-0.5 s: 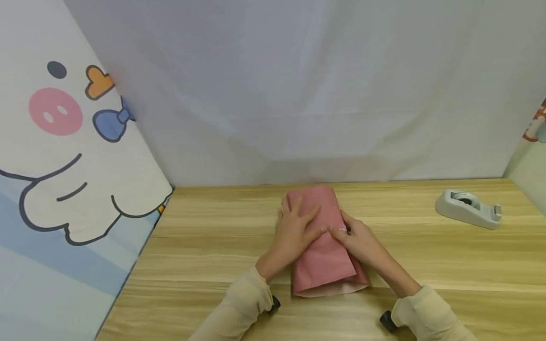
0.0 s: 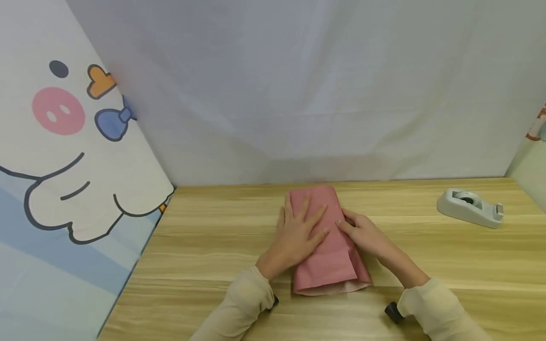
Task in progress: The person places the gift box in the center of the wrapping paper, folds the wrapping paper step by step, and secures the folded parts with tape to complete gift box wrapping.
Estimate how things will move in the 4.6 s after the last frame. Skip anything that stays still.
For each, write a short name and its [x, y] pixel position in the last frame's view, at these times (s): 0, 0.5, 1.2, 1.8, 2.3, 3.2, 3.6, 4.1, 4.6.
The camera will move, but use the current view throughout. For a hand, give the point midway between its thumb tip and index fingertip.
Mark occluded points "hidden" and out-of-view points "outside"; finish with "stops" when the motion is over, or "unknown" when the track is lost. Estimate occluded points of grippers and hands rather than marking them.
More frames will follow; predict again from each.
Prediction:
pink wrapping paper: [324, 241] [326, 242] [327, 242] [326, 242] [328, 246] [329, 251] [339, 257] [328, 247] [335, 250]
left hand: [322, 215] [325, 226] [322, 218] [321, 218] [322, 219] [284, 208] [290, 209] [297, 210] [270, 207]
right hand: [329, 211] [329, 209] [328, 197] [320, 189] [320, 187] [335, 192] [328, 193] [346, 188] [350, 178]

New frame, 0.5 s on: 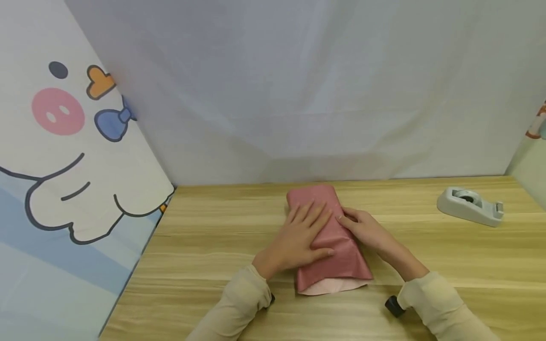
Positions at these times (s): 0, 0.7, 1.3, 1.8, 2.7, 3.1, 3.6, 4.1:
pink wrapping paper: [326, 241] [327, 241] [326, 241] [328, 245] [329, 250] [339, 256] [328, 246] [334, 249]
left hand: [325, 225] [322, 217] [321, 217] [322, 218] [284, 207] [290, 208] [297, 210] [270, 207]
right hand: [329, 208] [328, 196] [320, 188] [320, 187] [335, 191] [328, 192] [346, 187] [349, 177]

